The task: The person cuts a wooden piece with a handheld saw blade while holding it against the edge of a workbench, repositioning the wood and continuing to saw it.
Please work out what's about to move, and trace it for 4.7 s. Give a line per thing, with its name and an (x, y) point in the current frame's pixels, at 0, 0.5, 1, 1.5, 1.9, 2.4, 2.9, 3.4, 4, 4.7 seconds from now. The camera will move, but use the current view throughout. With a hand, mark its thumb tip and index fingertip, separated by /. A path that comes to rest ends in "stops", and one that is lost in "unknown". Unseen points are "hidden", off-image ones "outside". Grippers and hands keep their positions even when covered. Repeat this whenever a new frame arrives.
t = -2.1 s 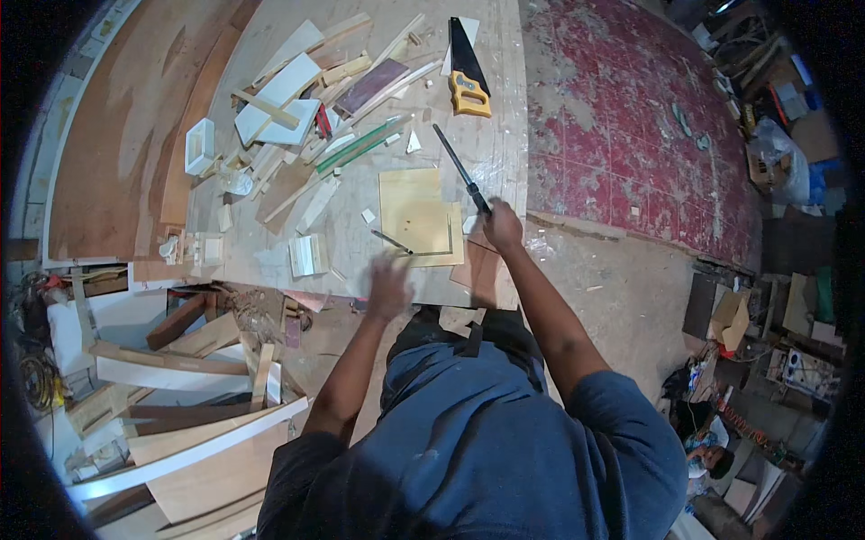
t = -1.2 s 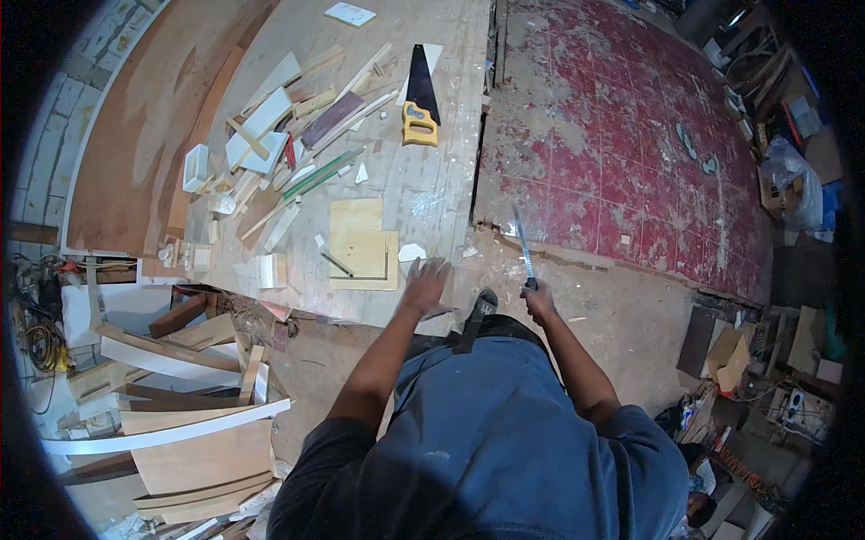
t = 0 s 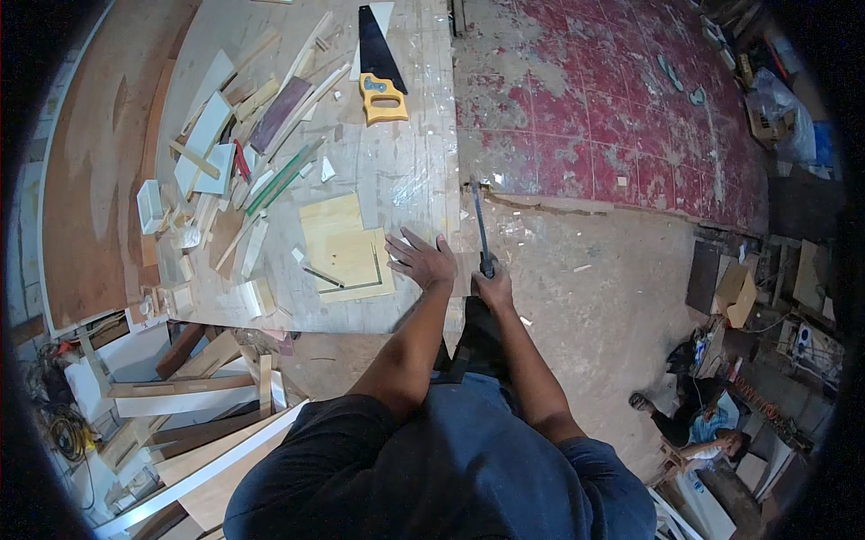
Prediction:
narrow saw blade with black handle: (482, 234) (478, 233) (496, 247) (461, 275) (464, 284) (462, 286) (461, 277) (460, 276) (461, 268) (460, 261)
right hand: (474, 272)/(482, 269) (472, 276)/(481, 275) (483, 281)/(490, 271) (456, 312)/(468, 283) (460, 322)/(471, 297) (460, 322)/(469, 295) (458, 307)/(463, 283) (459, 300)/(464, 280) (458, 284)/(464, 275) (459, 282)/(461, 280)

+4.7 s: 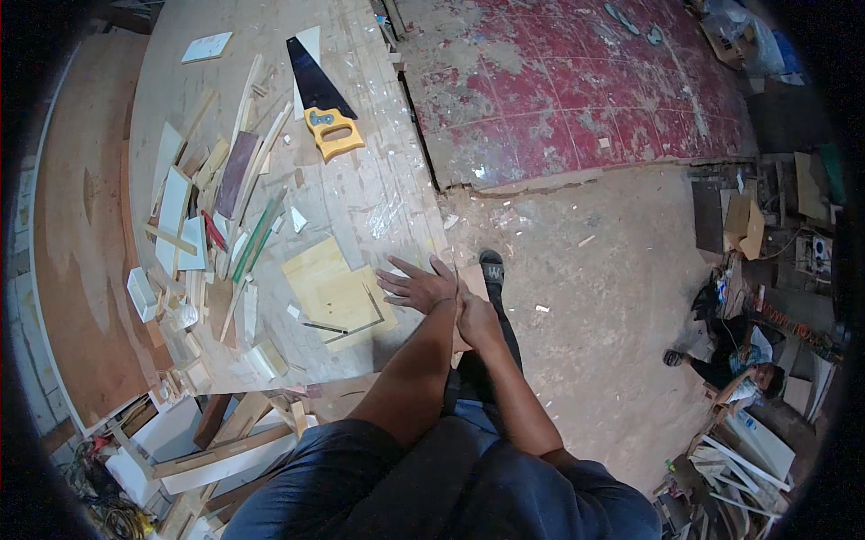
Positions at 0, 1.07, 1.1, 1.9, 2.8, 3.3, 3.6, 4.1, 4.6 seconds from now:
narrow saw blade with black handle: (457, 279) (460, 283) (458, 280) (459, 291) (459, 286) (466, 296) (469, 317) stops
right hand: (460, 303)/(462, 298) (461, 301)/(461, 298) (460, 300)/(460, 299) (459, 312)/(461, 312) (466, 314)/(465, 314) (472, 337)/(480, 307) (473, 363)/(481, 331) stops

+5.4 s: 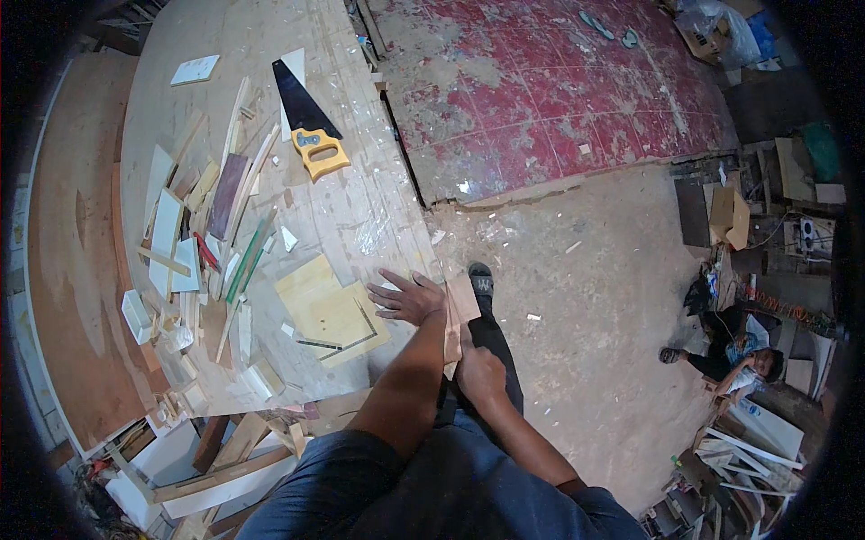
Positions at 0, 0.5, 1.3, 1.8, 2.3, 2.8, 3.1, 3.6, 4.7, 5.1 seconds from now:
narrow saw blade with black handle: (459, 315) (452, 305) (451, 310) (456, 303) (461, 323) (459, 314) (459, 311) (452, 301) stops
right hand: (468, 356)/(470, 329) (461, 340)/(461, 316) (458, 345)/(461, 319) (459, 331)/(469, 319) (471, 357)/(478, 357) (466, 344)/(472, 343) (462, 340)/(468, 342) (456, 325)/(463, 327) (454, 313)/(464, 316) (455, 322)/(463, 322)

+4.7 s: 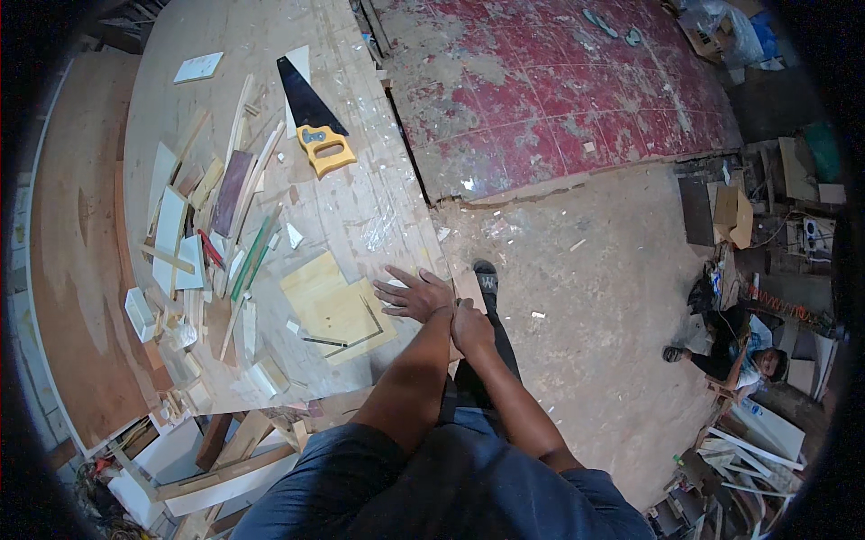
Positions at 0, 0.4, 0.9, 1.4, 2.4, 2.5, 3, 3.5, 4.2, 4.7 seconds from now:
right hand: (459, 311)/(468, 313) (459, 320)/(467, 320) (458, 329)/(467, 328) (460, 324)/(467, 331) (457, 306)/(467, 313) (453, 313)/(466, 318) (461, 308)/(468, 313) (463, 321)/(469, 325) (465, 308)/(472, 317) (464, 319)/(468, 326)

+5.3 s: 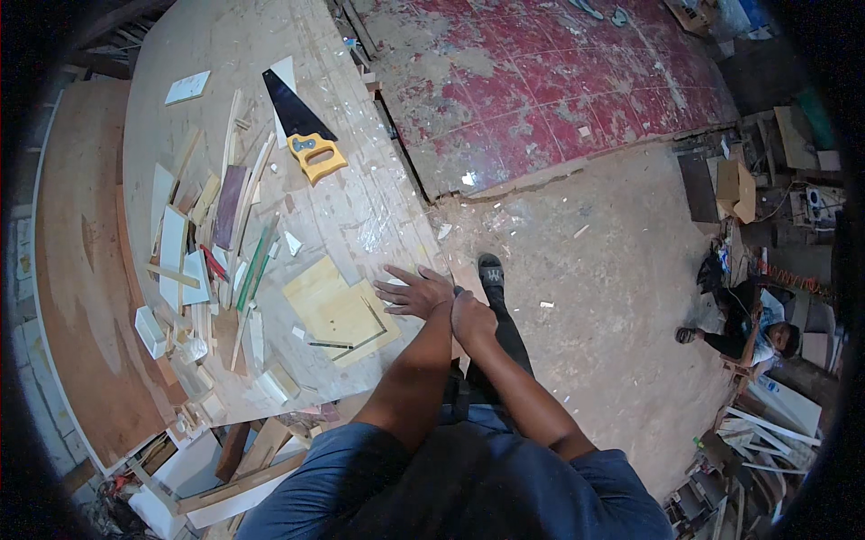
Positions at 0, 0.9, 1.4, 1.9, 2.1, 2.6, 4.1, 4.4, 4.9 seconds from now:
narrow saw blade with black handle: (456, 286) (452, 298) (453, 290) (453, 308) (456, 291) (455, 309) (447, 289) stops
thin brown plywood piece: (466, 279) (463, 282) (461, 284) (456, 296) hidden hidden (459, 285) stops
right hand: (461, 299)/(467, 304) (463, 325)/(470, 327) (456, 306)/(466, 312) (461, 332)/(469, 333) (461, 305)/(467, 311) (459, 327)/(465, 332) (449, 315)/(455, 312) (452, 321)/(456, 317) (452, 310)/(458, 303)

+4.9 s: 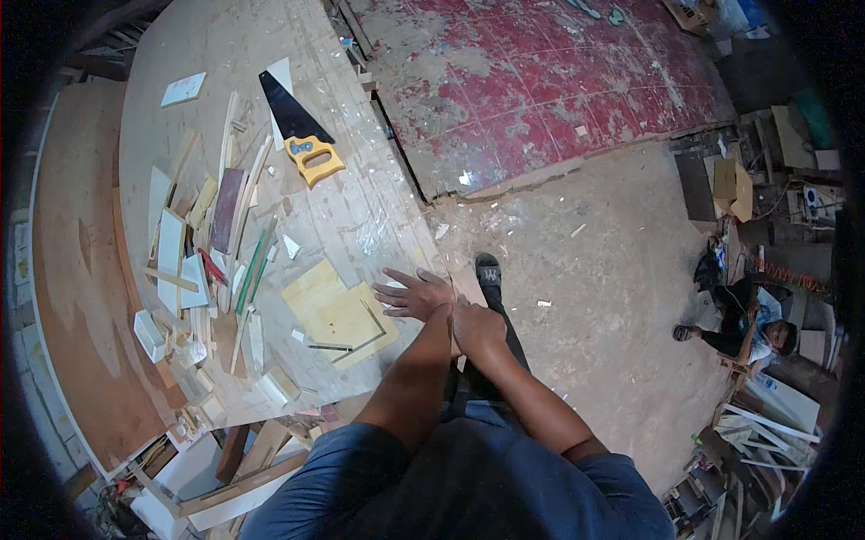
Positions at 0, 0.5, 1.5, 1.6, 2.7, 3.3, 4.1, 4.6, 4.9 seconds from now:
narrow saw blade with black handle: (454, 289) (449, 292) (433, 274) (434, 269) (455, 275) (484, 266) (392, 264) (546, 199) (424, 321)
thin brown plywood piece: (465, 286) (466, 290) (469, 299) (469, 296) (445, 279) (467, 287) (405, 295) (375, 324) (349, 332)
right hand: (457, 311)/(463, 304) (456, 311)/(463, 306) (442, 275)/(450, 269) (442, 269)/(449, 263) (465, 271)/(463, 260) (500, 263)/(504, 253) (462, 302)/(461, 284) (506, 310)/(510, 291) (472, 369)/(471, 360)

